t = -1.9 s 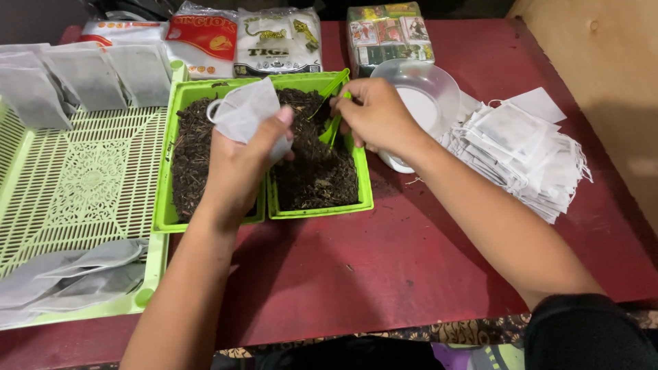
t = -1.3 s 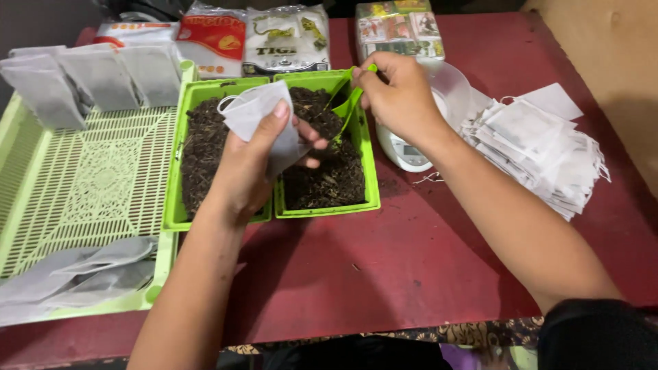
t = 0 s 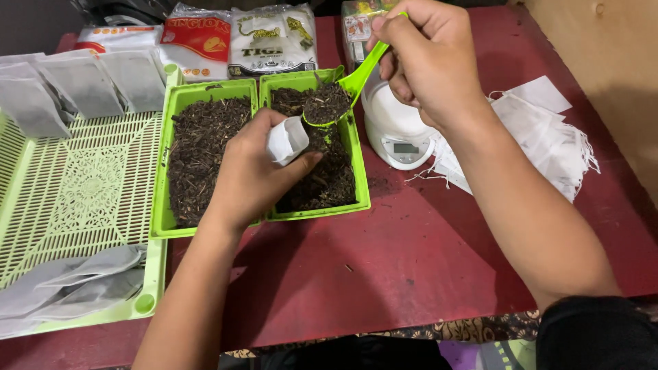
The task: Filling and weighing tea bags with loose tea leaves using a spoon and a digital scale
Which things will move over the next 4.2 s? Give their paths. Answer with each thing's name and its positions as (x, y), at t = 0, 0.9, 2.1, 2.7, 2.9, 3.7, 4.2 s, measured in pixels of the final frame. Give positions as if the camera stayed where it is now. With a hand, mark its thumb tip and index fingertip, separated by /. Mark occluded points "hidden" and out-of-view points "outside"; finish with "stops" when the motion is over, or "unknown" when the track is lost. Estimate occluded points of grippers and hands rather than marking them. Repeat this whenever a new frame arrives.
white drawstring tea bag: (287, 141) (260, 126) (273, 141) (289, 150) (298, 140) (290, 120) (295, 108)
green plastic spoon: (355, 80) (263, 121) (336, 131) (314, 148) stops
left hand: (316, 158)/(291, 136) (291, 132)/(276, 118) (265, 112)/(299, 103) (274, 119)/(305, 80) (280, 128)/(306, 88) (283, 116)/(286, 115) (305, 135)/(299, 100)
right hand: (380, 22)/(375, 45) (291, 143)/(276, 127) (337, 90)/(338, 91) (304, 131)/(306, 127) (310, 116)/(312, 113) (311, 97)/(309, 94) (307, 93)/(321, 93)

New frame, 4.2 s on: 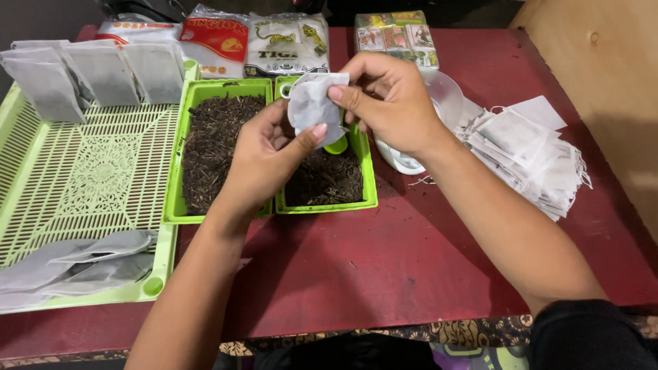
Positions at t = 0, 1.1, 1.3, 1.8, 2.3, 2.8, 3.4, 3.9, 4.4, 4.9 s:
white drawstring tea bag: (315, 107) (320, 111) (320, 116) (304, 103) (316, 123) (311, 129) (301, 126) (297, 132) stops
left hand: (323, 132)/(318, 100) (302, 117)/(297, 98) (302, 114)/(299, 105) (300, 108)/(302, 93) (309, 115)/(307, 101) (296, 110)/(299, 112) (317, 125)/(318, 108) (316, 117)/(312, 114) (319, 123)/(310, 115) (319, 142)/(311, 119)
right hand: (328, 93)/(341, 94) (318, 113)/(318, 92) (314, 117)/(319, 101) (315, 118)/(309, 94) (318, 102)/(322, 98) (320, 110)/(316, 105) (322, 114)/(314, 116) (315, 117)/(317, 115) (315, 114)/(315, 115) (328, 139)/(309, 141)

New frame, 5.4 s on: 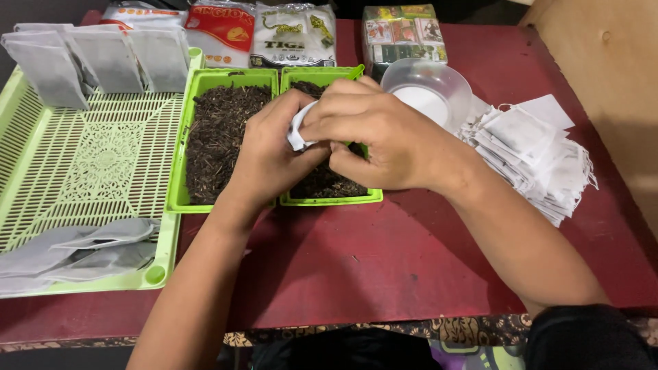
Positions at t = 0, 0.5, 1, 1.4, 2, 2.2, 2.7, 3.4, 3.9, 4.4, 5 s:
white drawstring tea bag: (300, 128) (307, 135) (308, 128) (313, 136) (319, 136) (321, 139) (335, 127) (336, 132) (333, 134) (335, 137) (330, 118)
left hand: (332, 138)/(315, 120) (326, 145)/(315, 130) (321, 140)/(314, 122) (328, 140)/(311, 136) (345, 143)/(339, 127) (341, 150)/(337, 120) (323, 119)/(330, 118) (333, 126)/(340, 123) (336, 124)/(329, 125) (337, 119)/(331, 124) (319, 107)/(316, 114)
right hand: (331, 137)/(305, 139) (336, 150)/(317, 154) (341, 137)/(317, 136) (345, 144)/(326, 157) (352, 146)/(315, 143) (348, 147)/(324, 142) (343, 105)/(334, 104) (350, 116)/(353, 114) (343, 124)/(343, 124) (347, 124)/(350, 127) (363, 126)/(359, 132)

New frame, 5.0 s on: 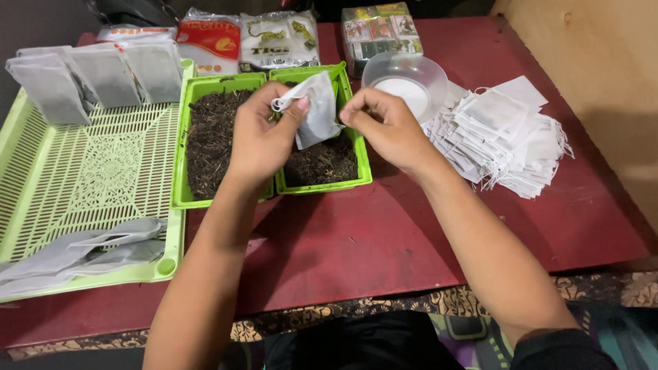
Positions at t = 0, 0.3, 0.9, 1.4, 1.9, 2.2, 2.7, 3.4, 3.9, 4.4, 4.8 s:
white drawstring tea bag: (314, 109) (306, 103) (295, 94) (311, 103) (323, 124) (326, 127) (332, 125) (331, 118) (343, 123) (342, 132) (334, 125)
left hand: (303, 100)/(300, 107) (291, 95)/(294, 103) (282, 82)/(272, 102) (301, 91)/(290, 108) (326, 111)/(312, 121) (324, 112)/(319, 121) (326, 107)/(324, 116) (342, 133)/(329, 109) (362, 136)/(344, 113) (363, 148)/(344, 125) (356, 139)/(337, 117)
right hand: (344, 113)/(341, 119) (340, 122)/(336, 129) (323, 134)/(325, 129) (315, 137)/(325, 136) (329, 116)/(332, 116) (334, 109)/(344, 118) (337, 108)/(344, 109) (346, 107)/(346, 103) (421, 148)/(415, 145) (424, 160)/(412, 157) (424, 156)/(408, 159)

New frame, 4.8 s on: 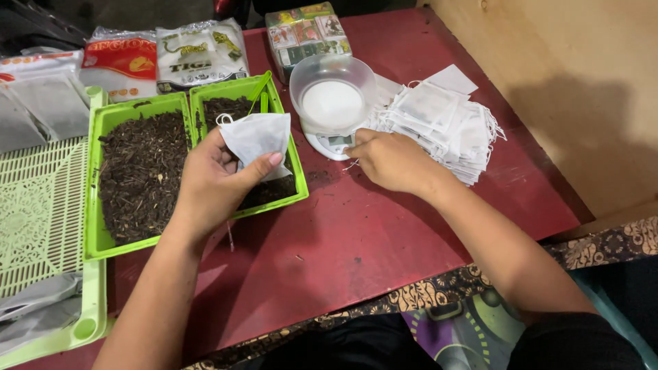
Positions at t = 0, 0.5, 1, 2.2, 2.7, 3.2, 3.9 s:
white drawstring tea bag: (258, 143) (256, 141) (267, 136) (289, 164) (295, 117) (331, 45) (328, 58)
left hand: (282, 154)/(261, 133) (279, 151)/(258, 133) (292, 161)/(272, 130) (294, 196)/(289, 169) (310, 143)/(303, 128) (337, 69)/(329, 46) (335, 70)/(308, 26)
right hand: (363, 159)/(350, 162) (358, 162)/(349, 164) (306, 177)/(297, 159) (299, 192)/(297, 186) (317, 150)/(316, 121) (342, 44)/(353, 45) (341, 50)/(356, 51)

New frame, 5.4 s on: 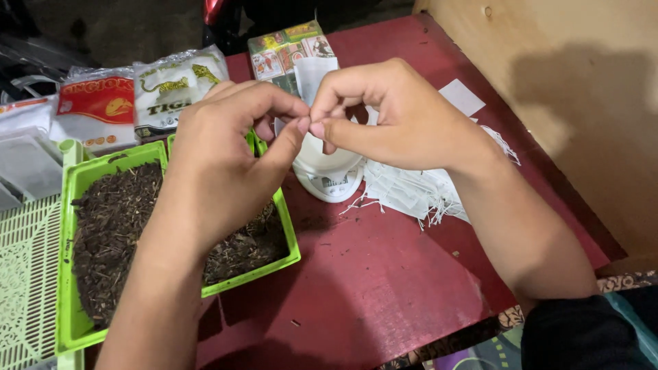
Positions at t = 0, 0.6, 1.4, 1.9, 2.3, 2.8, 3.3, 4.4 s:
white drawstring tea bag: (317, 84) (317, 89) (320, 89) (302, 85) (224, 149) (179, 187) (180, 188) (189, 211)
left hand: (304, 125)/(307, 119) (284, 88)/(295, 92) (300, 67)/(299, 71) (270, 83)/(270, 83) (246, 187)/(224, 147) (200, 216)/(179, 210) (179, 185)/(173, 180) (207, 203)/(192, 185)
right hand: (313, 127)/(319, 137) (340, 64)/(343, 56) (333, 67)/(338, 71) (313, 66)/(323, 66) (253, 123)/(262, 127) (245, 157)/(240, 123) (232, 184)/(219, 158) (241, 178)/(232, 177)

